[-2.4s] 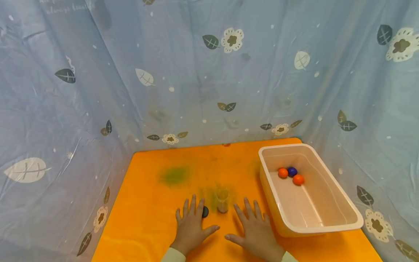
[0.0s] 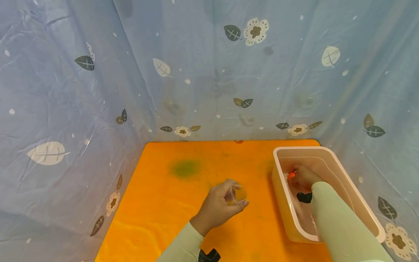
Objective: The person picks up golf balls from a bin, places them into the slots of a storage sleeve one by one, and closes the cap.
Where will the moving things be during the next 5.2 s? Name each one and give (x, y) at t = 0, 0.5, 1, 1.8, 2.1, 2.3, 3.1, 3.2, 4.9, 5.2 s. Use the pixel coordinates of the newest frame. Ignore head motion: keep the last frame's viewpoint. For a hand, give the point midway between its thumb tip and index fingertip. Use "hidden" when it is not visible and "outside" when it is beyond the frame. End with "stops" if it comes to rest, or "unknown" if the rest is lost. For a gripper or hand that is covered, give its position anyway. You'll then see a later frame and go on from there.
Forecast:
orange golf ball: (292, 175) (290, 158) (258, 174) hidden hidden hidden hidden hidden hidden hidden
blue golf ball: (310, 176) (310, 176) (310, 176) (310, 176) (310, 176) (310, 176) hidden hidden hidden (300, 166)
left hand: (248, 197) (248, 197) (248, 197) (247, 202) (245, 203) (245, 203) (244, 204) (243, 204) (238, 201) (240, 202)
right hand: (293, 180) (288, 158) (258, 176) (246, 194) (246, 191) (249, 184) (286, 149) (292, 148) (300, 178) (300, 172)

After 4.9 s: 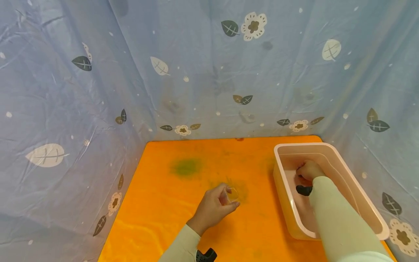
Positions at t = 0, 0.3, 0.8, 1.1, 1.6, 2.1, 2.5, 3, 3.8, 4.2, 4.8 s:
blue golf ball: hidden (302, 164) (304, 156) (304, 153) (297, 151) (282, 152) (266, 163) (252, 178) (234, 199) (228, 204) (227, 205)
right hand: (302, 176) (302, 170) (303, 158) (303, 151) (296, 148) (282, 150) (265, 162) (251, 179) (237, 197) (237, 198) (244, 189)

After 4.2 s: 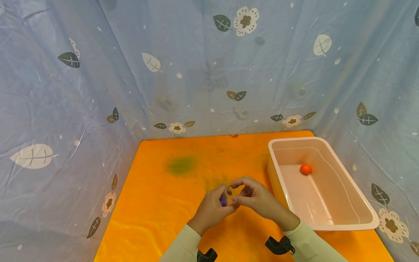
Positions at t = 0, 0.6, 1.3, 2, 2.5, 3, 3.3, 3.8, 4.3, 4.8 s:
orange golf ball: (306, 169) (306, 169) (306, 169) (306, 169) (306, 169) (306, 169) (304, 169) (302, 170) (299, 170) (299, 163)
right hand: (233, 194) (239, 185) (264, 154) (289, 143) (296, 145) (298, 154) (298, 159) (297, 173) (297, 175) (297, 163)

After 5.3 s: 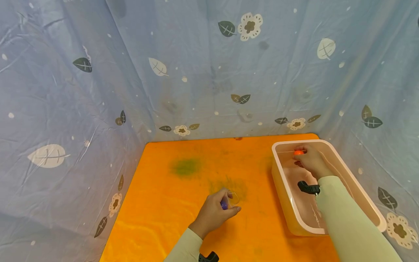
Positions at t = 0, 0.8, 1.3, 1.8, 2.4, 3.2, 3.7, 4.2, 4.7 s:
clear plastic sleeve: (229, 201) (228, 200) (228, 200) (228, 200) (229, 201) (229, 202) (228, 202) (224, 203) (208, 206)
blue golf ball: (225, 205) (223, 204) (224, 204) (224, 204) (224, 204) (225, 205) (224, 207) (221, 207) (205, 211)
orange golf ball: (299, 153) (294, 144) (282, 142) (268, 144) (250, 159) (235, 192) (229, 202) (226, 201) (209, 205)
left hand: (237, 208) (235, 208) (235, 207) (235, 208) (236, 208) (237, 209) (240, 206) (237, 205) (220, 208)
right hand: (296, 153) (291, 141) (279, 139) (264, 143) (246, 159) (231, 192) (231, 198) (230, 197) (226, 190)

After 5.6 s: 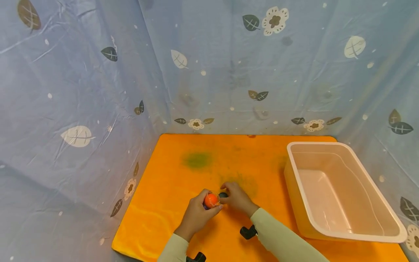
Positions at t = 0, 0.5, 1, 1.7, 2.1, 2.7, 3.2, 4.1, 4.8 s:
clear plastic sleeve: (210, 202) (210, 202) (212, 202) (221, 199) (230, 197) (235, 196) (236, 198) (239, 200) (241, 191)
blue golf ball: (206, 207) (207, 207) (208, 206) (217, 204) hidden hidden hidden hidden hidden
orange golf ball: (211, 200) (212, 201) (212, 200) (221, 198) (231, 195) (236, 195) (237, 197) (239, 200) (241, 192)
black round cap: (223, 196) (222, 196) (227, 194) (242, 184) (247, 183) (247, 189) (244, 193) (247, 196) (244, 185)
left hand: (221, 203) (221, 203) (223, 204) (231, 202) (239, 201) (245, 201) (247, 203) (251, 204) (254, 194)
right hand: (220, 196) (220, 201) (225, 197) (241, 185) (245, 185) (245, 191) (242, 196) (246, 202) (252, 187)

